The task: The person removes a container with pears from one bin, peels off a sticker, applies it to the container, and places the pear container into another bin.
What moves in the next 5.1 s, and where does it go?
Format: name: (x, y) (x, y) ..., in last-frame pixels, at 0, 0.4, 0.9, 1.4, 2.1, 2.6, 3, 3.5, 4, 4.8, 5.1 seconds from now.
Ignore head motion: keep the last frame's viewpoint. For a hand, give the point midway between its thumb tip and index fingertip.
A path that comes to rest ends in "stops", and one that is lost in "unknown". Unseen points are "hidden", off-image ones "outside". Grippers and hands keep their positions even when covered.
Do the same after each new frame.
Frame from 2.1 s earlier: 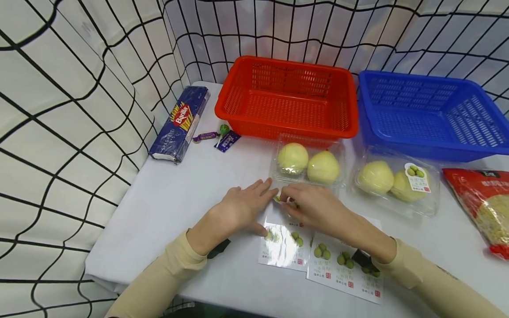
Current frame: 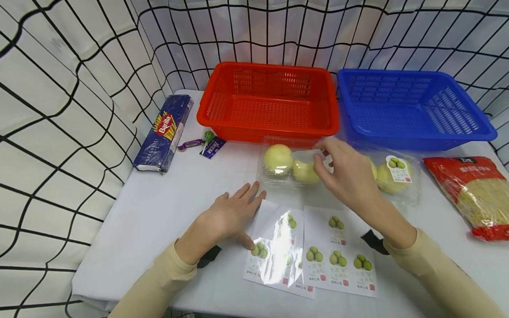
clear plastic container with two pears: (388, 176) (388, 176) (388, 176) (388, 176) (388, 176) (388, 176) (388, 176) (388, 176) (401, 188) (406, 194) (408, 197)
white pear label sticker: (307, 157) (298, 148) (297, 155) (301, 162) stops
right hand: (306, 155) (299, 146) (290, 162) (313, 163) (386, 170) (381, 175) (381, 173) (390, 176) (401, 187) (402, 193) (409, 196)

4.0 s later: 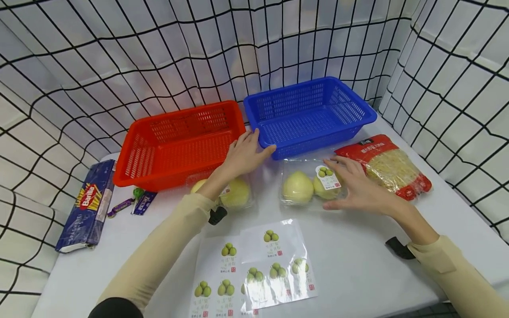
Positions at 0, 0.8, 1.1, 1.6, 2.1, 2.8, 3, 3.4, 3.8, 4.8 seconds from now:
clear plastic container with two pears: (312, 184) (315, 188) (317, 191) (316, 190) (313, 189) (319, 169) (324, 136) (291, 95) (278, 107) (276, 120)
left hand: (257, 138) (256, 140) (255, 140) (253, 140) (253, 140) (252, 141) (252, 140) (251, 143) stops
right hand: (312, 183) (312, 188) (318, 190) (321, 192) (318, 189) (329, 166) (336, 136) (297, 89) (278, 98) (281, 115)

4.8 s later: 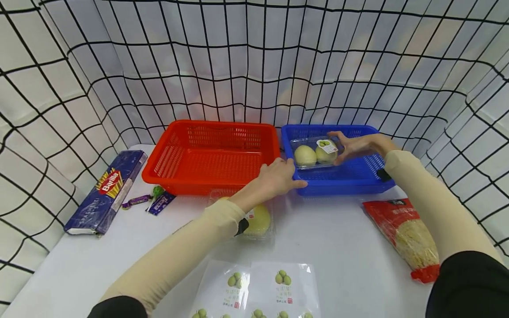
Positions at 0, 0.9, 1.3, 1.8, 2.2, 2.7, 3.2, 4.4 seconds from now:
clear plastic container with two pears: (254, 219) (254, 219) (254, 219) (254, 219) (254, 219) (256, 215) (277, 225) (279, 232)
white pear label sticker: (250, 215) (250, 215) (250, 215) (250, 215) (250, 215) (254, 211) (283, 218) (289, 226)
right hand: (319, 148) (318, 138) (325, 161) (276, 215) (254, 212) (251, 212) (284, 225) (279, 232)

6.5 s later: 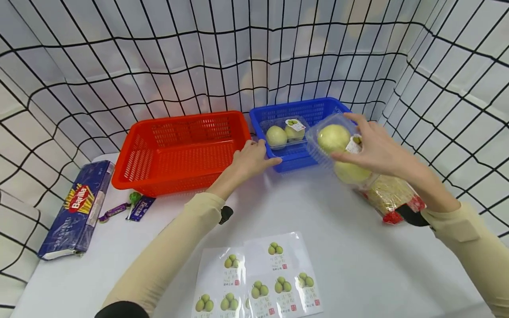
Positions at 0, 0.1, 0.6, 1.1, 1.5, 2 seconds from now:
clear plastic container with two pears: (344, 151) (346, 139) (336, 110) (327, 118) (325, 132) (324, 132)
white pear label sticker: (355, 144) (356, 130) hidden hidden hidden hidden
right hand: (329, 135) (330, 119) (322, 91) (310, 103) (309, 115) (309, 117)

